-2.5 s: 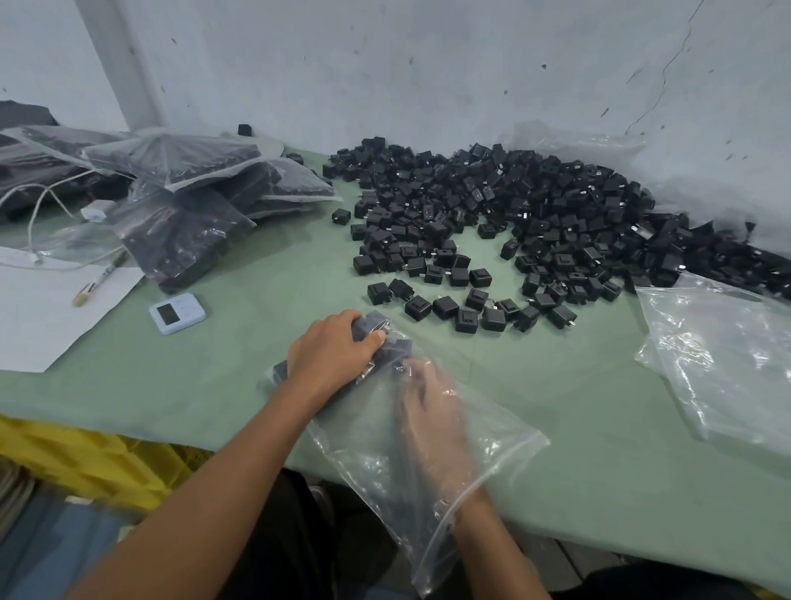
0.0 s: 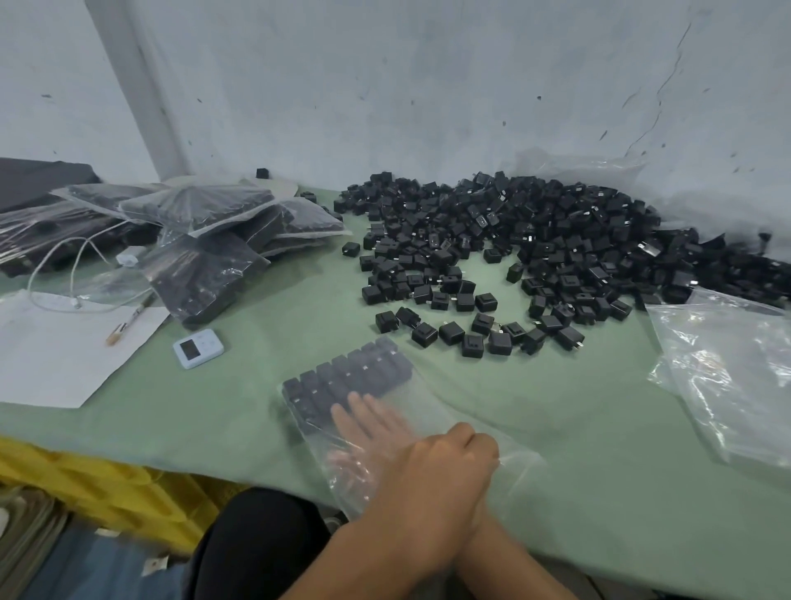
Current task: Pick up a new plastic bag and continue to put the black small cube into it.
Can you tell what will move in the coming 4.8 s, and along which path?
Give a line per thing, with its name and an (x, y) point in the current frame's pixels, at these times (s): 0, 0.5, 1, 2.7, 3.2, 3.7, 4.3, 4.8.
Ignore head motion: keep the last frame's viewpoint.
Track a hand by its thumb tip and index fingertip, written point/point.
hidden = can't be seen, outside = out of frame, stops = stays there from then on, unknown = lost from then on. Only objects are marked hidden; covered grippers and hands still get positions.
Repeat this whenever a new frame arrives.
clear zip plastic bag: hidden (391, 435) (391, 425) (387, 426) (396, 443) (403, 457) (418, 458) (414, 453)
black cube charger: (472, 345) (472, 345) (472, 345) hidden hidden (336, 436) hidden hidden

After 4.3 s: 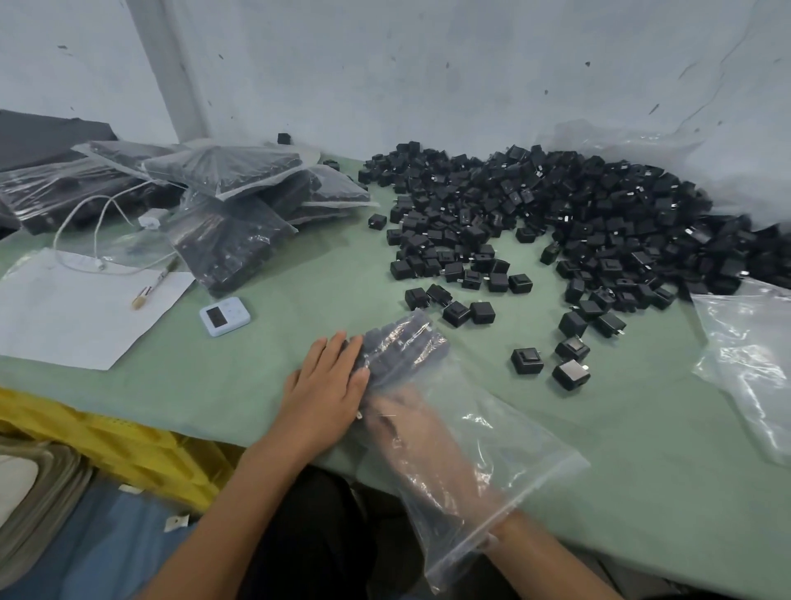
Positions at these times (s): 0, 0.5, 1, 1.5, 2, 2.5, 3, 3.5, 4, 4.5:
clear zip plastic bag: (451, 439) (446, 434) (442, 432) (441, 437) (444, 435) (435, 425) (441, 432) (446, 431) (445, 431) (440, 436)
black cube charger: (571, 375) (571, 375) (571, 375) (571, 375) (673, 454) (462, 444) (410, 405) (389, 407) (389, 409) hidden
right hand: (369, 418)/(365, 404) (380, 395)/(394, 375) (388, 380)/(393, 353) (585, 415)/(563, 409) (684, 453)/(650, 432) (457, 437)/(446, 424) (383, 404)/(391, 398) (379, 406)/(373, 388) (389, 403)/(381, 385) (555, 352)/(533, 341)

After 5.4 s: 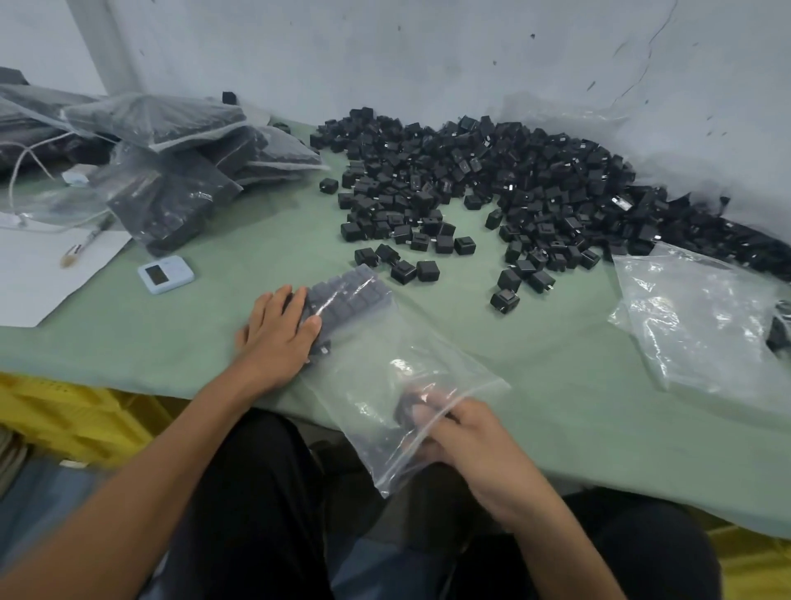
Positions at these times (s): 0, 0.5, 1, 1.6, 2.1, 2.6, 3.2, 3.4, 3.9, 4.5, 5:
black cube charger: (410, 411) (351, 333) (342, 340) (342, 346) hidden hidden hidden hidden hidden hidden hidden
black cube charger: (504, 301) (504, 301) (504, 301) (504, 301) (504, 301) (502, 300) (567, 388) (468, 466) (375, 334) (370, 337) (370, 339)
left hand: (311, 315)/(300, 287) (312, 315)/(301, 288) (303, 316)/(303, 289) (315, 345)/(312, 298) (340, 312)/(295, 282) (339, 310)/(294, 277) (340, 310)/(293, 280) (341, 311)/(293, 280) (341, 311)/(294, 279) (328, 301)/(294, 279) (344, 304)/(322, 275)
right hand: (415, 415)/(396, 403) (348, 343)/(348, 319) (329, 345)/(332, 331) (323, 355)/(327, 325) (349, 382)/(337, 342) (506, 290)/(499, 282) (580, 401)/(548, 374) (479, 499)/(451, 453) (363, 336)/(365, 320) (360, 336)/(348, 323) (354, 331)/(343, 320)

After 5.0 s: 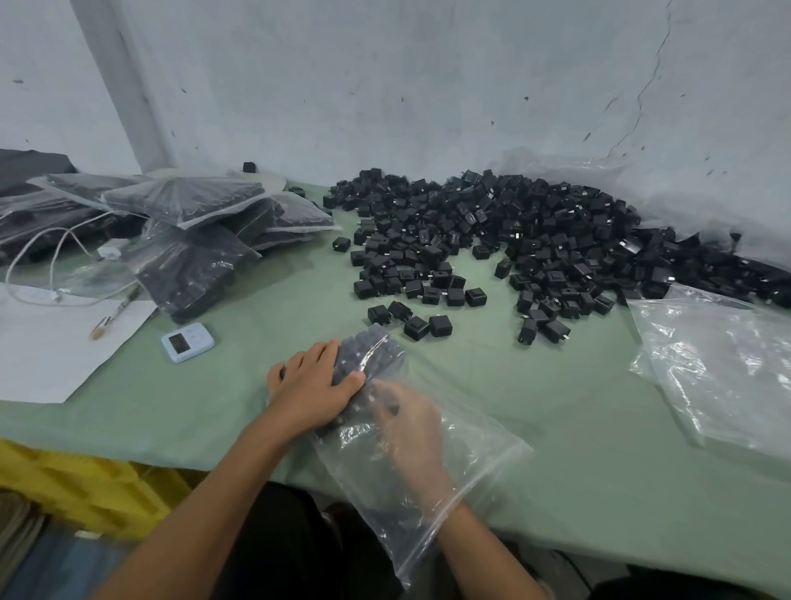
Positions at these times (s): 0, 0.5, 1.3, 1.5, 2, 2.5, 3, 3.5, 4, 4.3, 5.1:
black cube charger: (528, 332) (528, 332) (551, 341) (591, 491) (424, 456) (400, 393) (393, 390) (388, 391) hidden hidden hidden
black cube charger: (555, 332) (555, 332) (555, 332) (555, 332) (555, 332) (555, 332) (555, 332) (555, 332) (555, 332) (555, 332) (605, 408)
left hand: (358, 365)/(336, 336) (358, 366)/(336, 336) (358, 366)/(336, 337) (358, 366)/(334, 336) (359, 367)/(335, 335) (360, 365)/(335, 334) (360, 365)/(336, 336) (362, 371)/(348, 362) (381, 365)/(348, 348) (380, 364)/(346, 348) (379, 363)/(345, 339)
right hand: (370, 395)/(359, 385) (544, 421)/(531, 415) (556, 343)/(549, 333) (573, 489)/(534, 457) (422, 475)/(423, 443) (386, 393)/(387, 379) (394, 388)/(380, 368) (390, 402)/(380, 367) (408, 450)/(393, 407) (548, 395)/(530, 383) (612, 412)/(596, 398)

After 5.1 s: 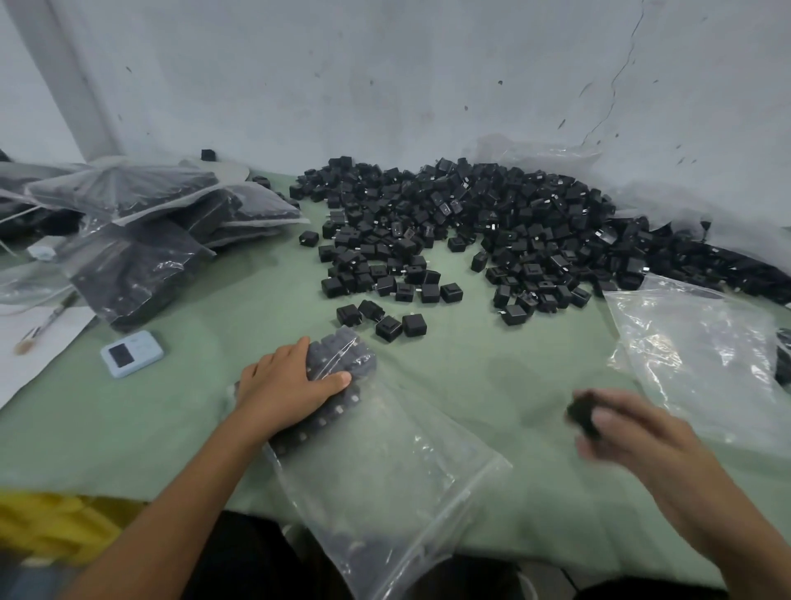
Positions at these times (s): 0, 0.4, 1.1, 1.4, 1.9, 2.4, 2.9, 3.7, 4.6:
black cube charger: (586, 414) (402, 492) (372, 395) (373, 394) (369, 399) hidden hidden hidden hidden
black cube charger: (414, 325) (414, 325) (414, 325) (414, 325) (414, 325) (414, 325) (414, 323) (484, 551) (384, 388)
left hand: (347, 370)/(311, 343) (348, 371)/(310, 346) (349, 371)/(312, 355) (349, 371)/(312, 342) (364, 358)/(324, 350) (363, 359)/(323, 334) (364, 361)/(324, 331) (365, 361)/(325, 339) (366, 361)/(326, 345)
right hand: (593, 418)/(577, 403) (409, 512)/(392, 470) (368, 401)/(363, 371) (375, 407)/(364, 372) (355, 410)/(369, 369) (451, 565)/(422, 566) (416, 336)/(403, 315) (486, 574)/(469, 541) (384, 394)/(390, 382)

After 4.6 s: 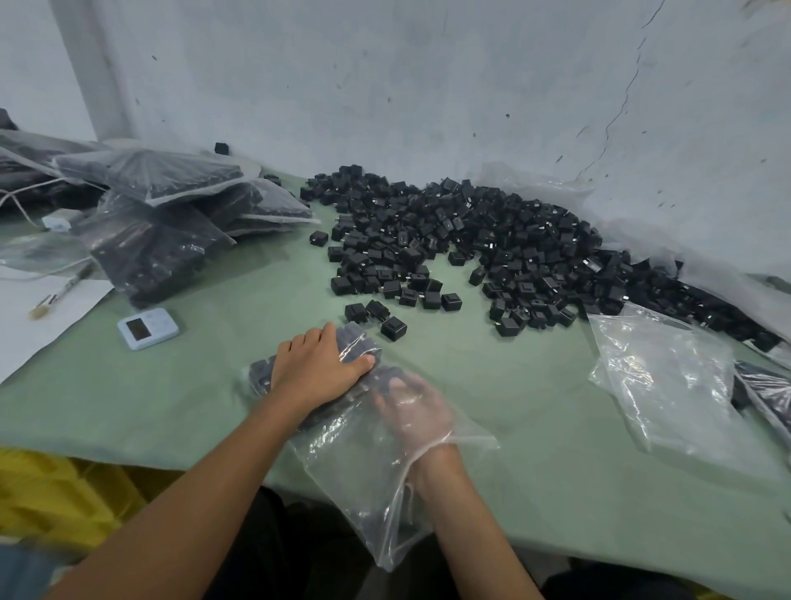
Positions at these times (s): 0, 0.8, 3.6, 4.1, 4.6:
black cube charger: (393, 328) (393, 328) (393, 328) (392, 327) (495, 362)
left hand: (375, 354)/(335, 338) (374, 355)/(333, 331) (462, 512)/(452, 467) (406, 538)/(423, 532) (419, 543)/(435, 500)
right hand: (390, 385)/(396, 375) (394, 388)/(399, 361) (469, 557)/(431, 555) (387, 334)/(384, 325) (502, 345)/(478, 343)

